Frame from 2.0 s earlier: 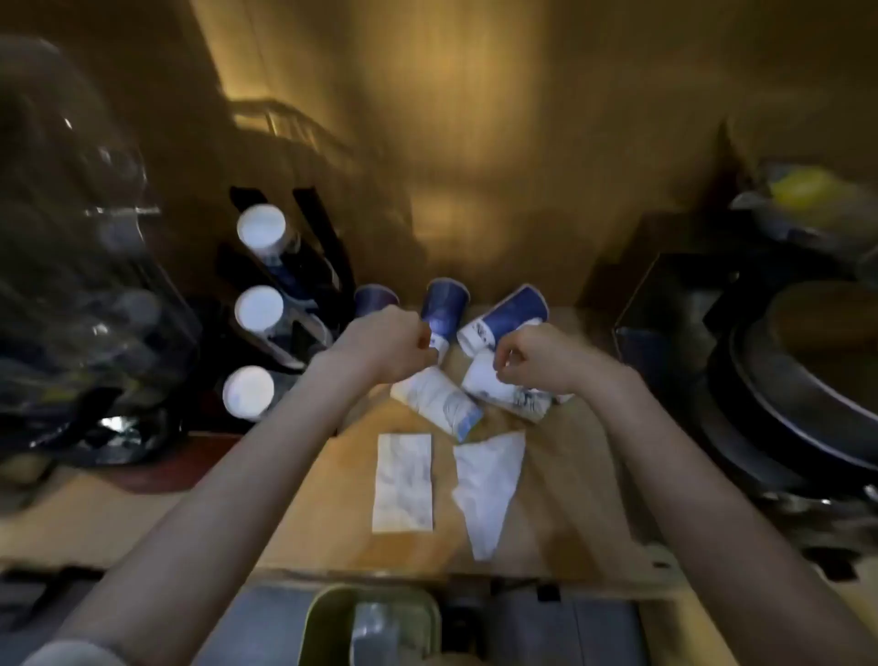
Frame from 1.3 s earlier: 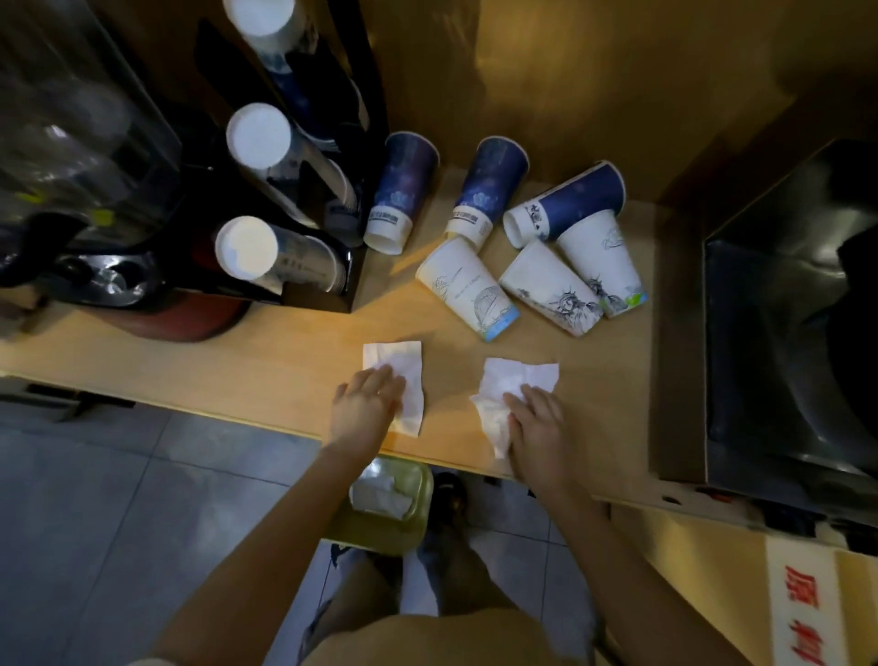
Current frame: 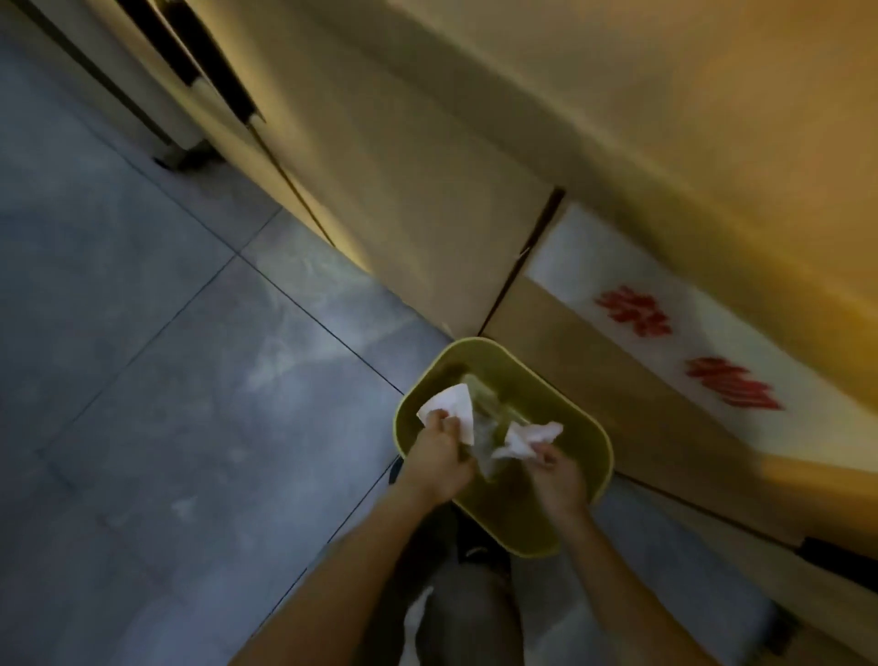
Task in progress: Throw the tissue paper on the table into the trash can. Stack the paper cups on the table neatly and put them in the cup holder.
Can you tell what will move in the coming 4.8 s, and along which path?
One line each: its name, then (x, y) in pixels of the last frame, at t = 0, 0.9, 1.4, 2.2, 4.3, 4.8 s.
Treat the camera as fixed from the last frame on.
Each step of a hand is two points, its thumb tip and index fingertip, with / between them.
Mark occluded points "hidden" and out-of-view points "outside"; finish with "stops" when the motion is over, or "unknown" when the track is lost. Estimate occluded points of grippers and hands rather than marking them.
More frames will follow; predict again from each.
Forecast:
flat rectangular white tissue: (449, 409) (497, 442) (497, 442) hidden hidden hidden
crumpled white tissue: (527, 439) (519, 467) (519, 467) hidden hidden hidden
left hand: (475, 460)/(460, 422) (502, 372)/(489, 393) unknown
right hand: (526, 458)/(524, 452) (525, 395)/(509, 410) unknown

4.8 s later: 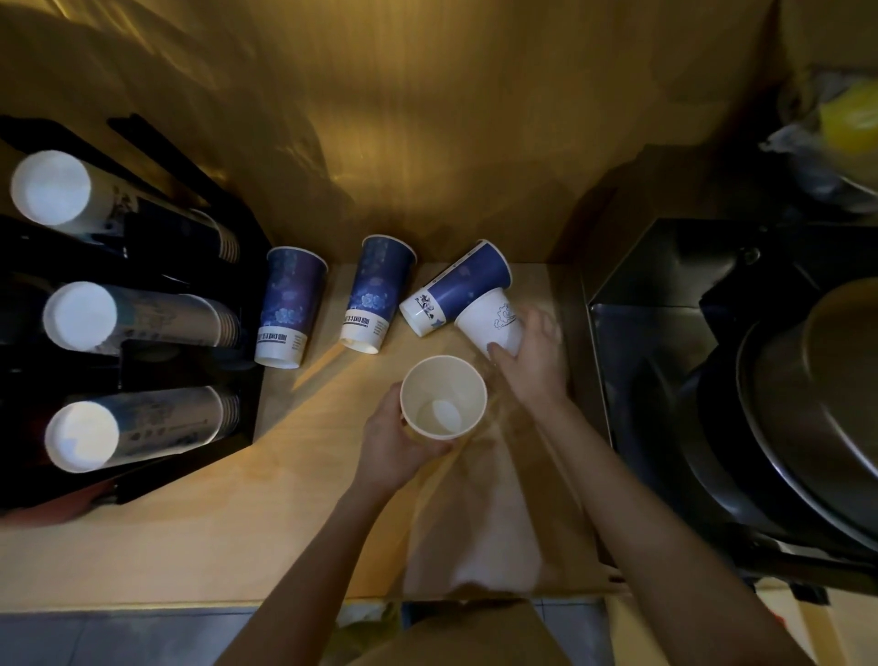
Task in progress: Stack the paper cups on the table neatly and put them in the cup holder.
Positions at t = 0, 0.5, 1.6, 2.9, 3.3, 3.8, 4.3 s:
white paper cup with light blue base: (438, 430) (437, 431) (534, 404) (542, 379) stops
white paper cup with green base: (491, 324) (511, 302) (539, 372) (564, 371) stops
dark blue paper cup: (376, 293) (376, 293) (376, 293) (385, 277) (380, 288) (329, 238) (404, 265)
dark blue paper cup with calligraphy: (456, 287) (456, 287) (456, 287) (456, 285) (456, 273) (423, 313) (436, 327)
left hand: (457, 443)/(423, 378) (456, 446)/(424, 382) (555, 418)/(520, 340) (392, 297)/(349, 256) (388, 314)/(354, 295) (359, 288)/(299, 236) (439, 318)/(374, 251)
right hand: (495, 341)/(519, 306) (499, 333)/(544, 291) (524, 402)/(573, 347) (447, 274)/(467, 293) (435, 270)/(477, 271) (395, 350)/(444, 305) (420, 319)/(430, 308)

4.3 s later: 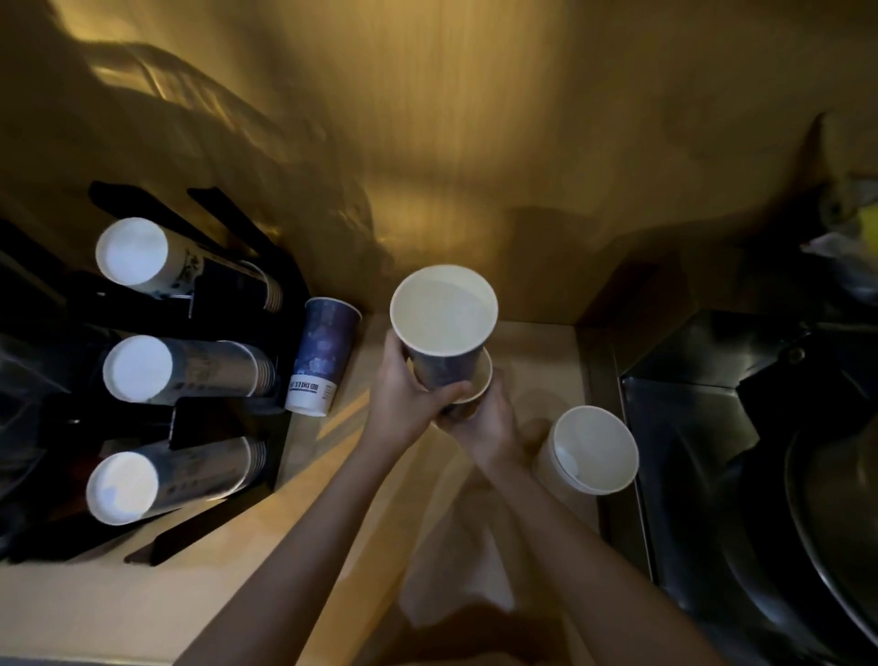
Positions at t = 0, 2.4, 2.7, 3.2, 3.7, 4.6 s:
dark blue paper cup: (322, 356) (446, 329) (444, 353) (431, 354) (300, 420) hidden
dark blue paper cup: (444, 334) (447, 394) (427, 397) (376, 404) (279, 418) hidden
dark blue paper cup with calligraphy: (468, 391) (451, 409) (447, 400) (435, 396) (312, 285) (86, 163)
left hand: (477, 390)/(416, 318) (458, 386)/(427, 319) (470, 389)/(413, 313) (411, 339)/(404, 328) (256, 437)/(310, 373) outside
right hand: (453, 383)/(462, 370) (453, 372)/(447, 365) (464, 368)/(452, 365) (415, 403)/(449, 350) (366, 301)/(350, 231) (64, 270)/(92, 142)

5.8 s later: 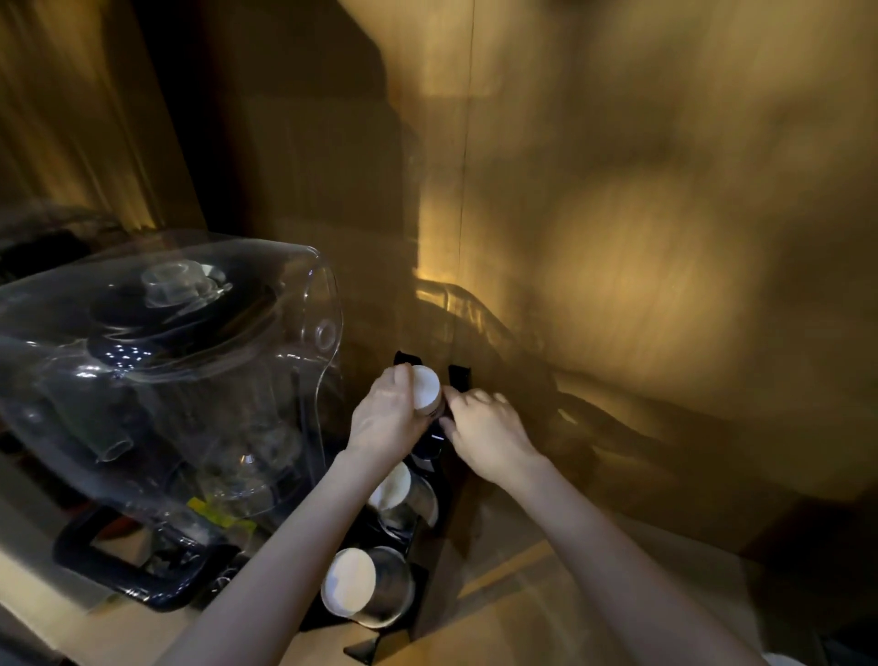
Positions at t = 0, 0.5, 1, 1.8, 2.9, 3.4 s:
white paper cup with light blue base: hidden hidden outside (629, 573) (319, 570) (341, 584)
left hand: (436, 409)/(408, 375) (644, 535)/(630, 483) outside outside/(604, 571) (327, 606)/(315, 513) (353, 610)/(346, 542)
right hand: (442, 413)/(444, 387) (651, 541)/(661, 498) outside (720, 646)/(693, 610) (315, 622)/(367, 534) (355, 597)/(367, 550)

